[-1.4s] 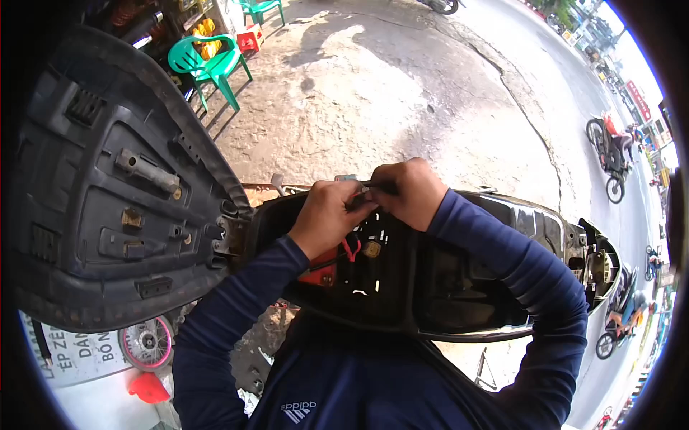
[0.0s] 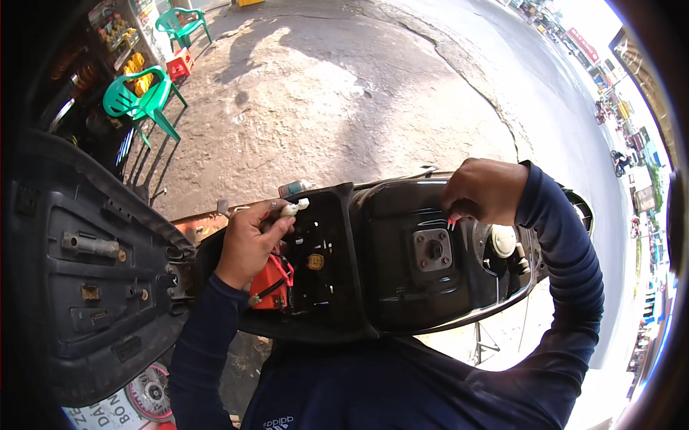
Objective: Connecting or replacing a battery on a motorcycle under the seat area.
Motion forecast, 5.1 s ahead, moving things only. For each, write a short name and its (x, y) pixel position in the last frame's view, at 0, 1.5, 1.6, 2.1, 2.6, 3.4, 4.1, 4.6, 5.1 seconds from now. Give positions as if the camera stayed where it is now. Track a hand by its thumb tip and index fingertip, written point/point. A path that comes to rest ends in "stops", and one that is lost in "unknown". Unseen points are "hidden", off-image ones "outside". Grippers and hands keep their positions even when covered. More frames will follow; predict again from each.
white plastic fuse holder: (293, 207) (301, 230) (292, 230) (299, 214) (300, 202) (299, 211) (292, 227) (293, 230) (293, 222)
red battery cable: (284, 269) (289, 250) (288, 248) (286, 247) (292, 253) stops
left hand: (289, 220)/(290, 207) (276, 220)/(272, 214) (274, 221)/(270, 216) (269, 223)/(267, 214) (286, 225)/(281, 218) (290, 222)/(289, 214) (279, 233)/(282, 221) (278, 232)/(280, 222) (285, 234)/(282, 225)
right hand: (453, 218)/(447, 217) (319, 224)/(305, 214) (318, 232)/(295, 217) (310, 221)/(297, 208) (313, 205)/(308, 196) (311, 217)/(301, 203) (304, 233)/(292, 218) (307, 238)/(284, 223) (301, 233)/(293, 219)

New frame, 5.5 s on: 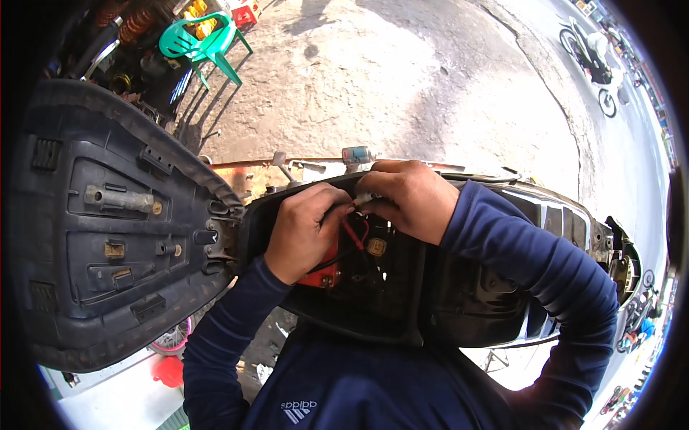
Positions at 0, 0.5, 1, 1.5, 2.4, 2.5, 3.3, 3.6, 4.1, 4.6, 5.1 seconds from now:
white plastic fuse holder: (363, 199) (357, 193) (348, 196) (364, 210) (349, 211) (349, 211) (352, 206) (352, 205) (349, 204) (348, 199) hidden
left hand: (345, 207)/(347, 200) (347, 208)/(347, 197) (347, 204)/(354, 185) (352, 217)/(369, 201) (354, 223)/(354, 200) (354, 223)/(353, 200) (355, 215)/(354, 195) (355, 214)/(353, 195) (350, 214)/(353, 197) (347, 208)/(352, 180) (330, 198)/(336, 179)
right hand: (373, 209)/(367, 196) (379, 194)/(373, 182) (537, 219)/(536, 210) (537, 264)/(533, 259) (381, 218)/(355, 200) (380, 215)/(355, 199) (379, 207)/(359, 200) (371, 205)/(363, 198) (367, 194)/(367, 188) (363, 199)/(364, 194) (368, 207)/(351, 191)

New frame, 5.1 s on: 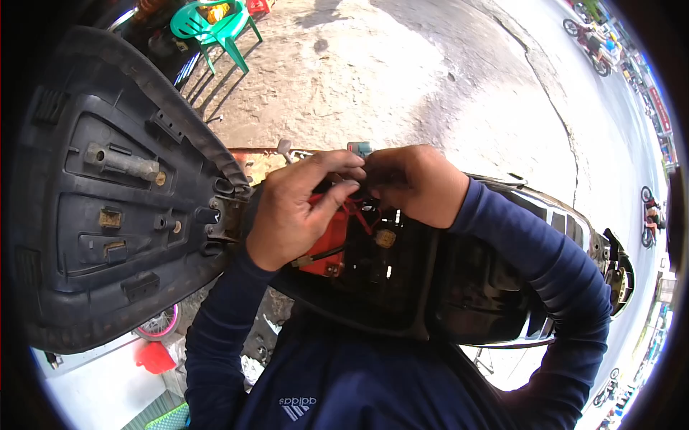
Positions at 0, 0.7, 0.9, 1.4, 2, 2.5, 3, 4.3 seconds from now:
red battery cable: (361, 218) (340, 200) (334, 198) (329, 178) (314, 180) (310, 177) (304, 177) hidden
left hand: (347, 183)/(355, 163) (310, 205)/(303, 190) (303, 199)/(295, 191) (296, 193)/(291, 180) (299, 227)/(298, 200) (296, 250)/(307, 226) (290, 254)/(296, 216) (335, 206)/(333, 198)
right hand: (381, 196)/(365, 180) (387, 186)/(381, 170) (368, 189)/(367, 178) (357, 212)/(366, 189) (360, 217)/(348, 187) (358, 190)/(363, 183) (344, 196)/(346, 183) (338, 192)/(333, 172)

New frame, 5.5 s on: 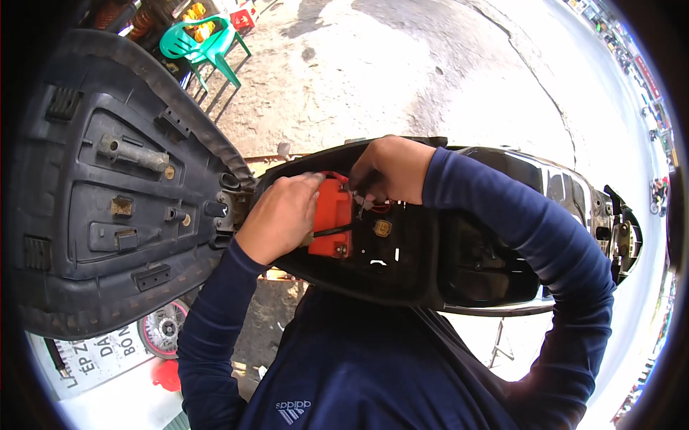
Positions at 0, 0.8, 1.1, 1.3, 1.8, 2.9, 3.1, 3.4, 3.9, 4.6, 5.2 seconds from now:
red battery cable: (337, 176) (330, 171) (327, 171) (341, 167) (345, 187) (359, 197) (374, 172) (374, 174) (371, 173) (370, 173) hidden
small metal bolt: hidden hidden hidden hidden hidden hidden hidden hidden (550, 248) (393, 176) hidden
left hand: (316, 193)/(322, 174) (309, 202)/(306, 195) (309, 195)/(309, 184) (322, 197)/(327, 177) (325, 205)/(317, 182) (338, 201)/(341, 177) (339, 202)/(342, 176) (345, 207)/(350, 182) (346, 191)/(344, 176) (351, 195)/(349, 170) (345, 183)/(350, 167)
right hand: (380, 186)/(353, 188) (364, 175)/(357, 164) (356, 179)/(347, 165) (360, 176)/(355, 163) (371, 178)/(367, 176) (362, 178)/(363, 180) (393, 162)/(391, 156) (578, 181)/(575, 167) (559, 261)/(558, 246) (407, 176)/(401, 169) (378, 182)/(370, 171)

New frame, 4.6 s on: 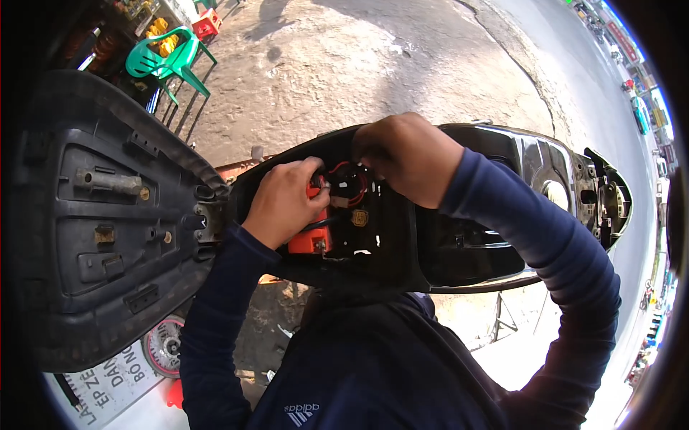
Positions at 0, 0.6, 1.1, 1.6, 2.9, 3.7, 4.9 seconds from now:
left hand: (326, 190)/(320, 165) (318, 178)/(322, 162) (312, 183)/(317, 157) (319, 198)/(316, 156) (319, 205)/(326, 166) (316, 202)/(318, 166) (325, 200)/(327, 164)
right hand: (377, 164)/(371, 158) (352, 173)/(343, 163) (344, 182)/(336, 173) (337, 174)/(336, 169) (344, 215)/(325, 195) (528, 200)/(515, 165) (351, 180)/(348, 164)

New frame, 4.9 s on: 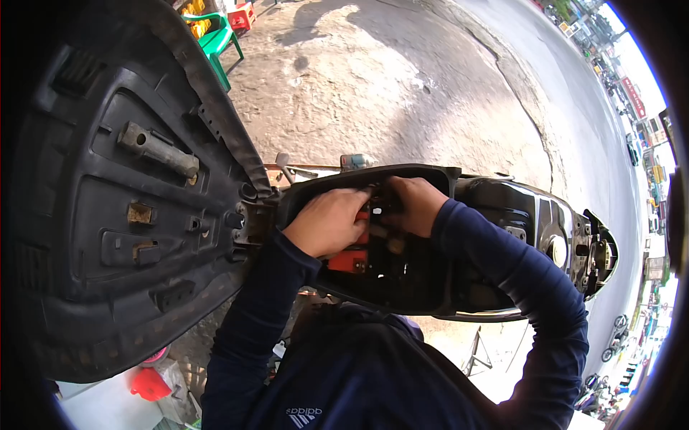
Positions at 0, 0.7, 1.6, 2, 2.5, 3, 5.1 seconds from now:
left hand: (363, 223)/(369, 189) (356, 185)/(366, 161) (372, 193)/(380, 172) (368, 201)/(375, 179) (375, 210)/(381, 183) (344, 208)/(357, 196) (357, 216)/(361, 184)
right hand: (388, 208)/(385, 193) (377, 214)/(382, 202) (375, 211)/(378, 194) (373, 209)/(378, 202) (375, 211)/(379, 199) (375, 212)/(378, 198) (383, 210)/(382, 185)

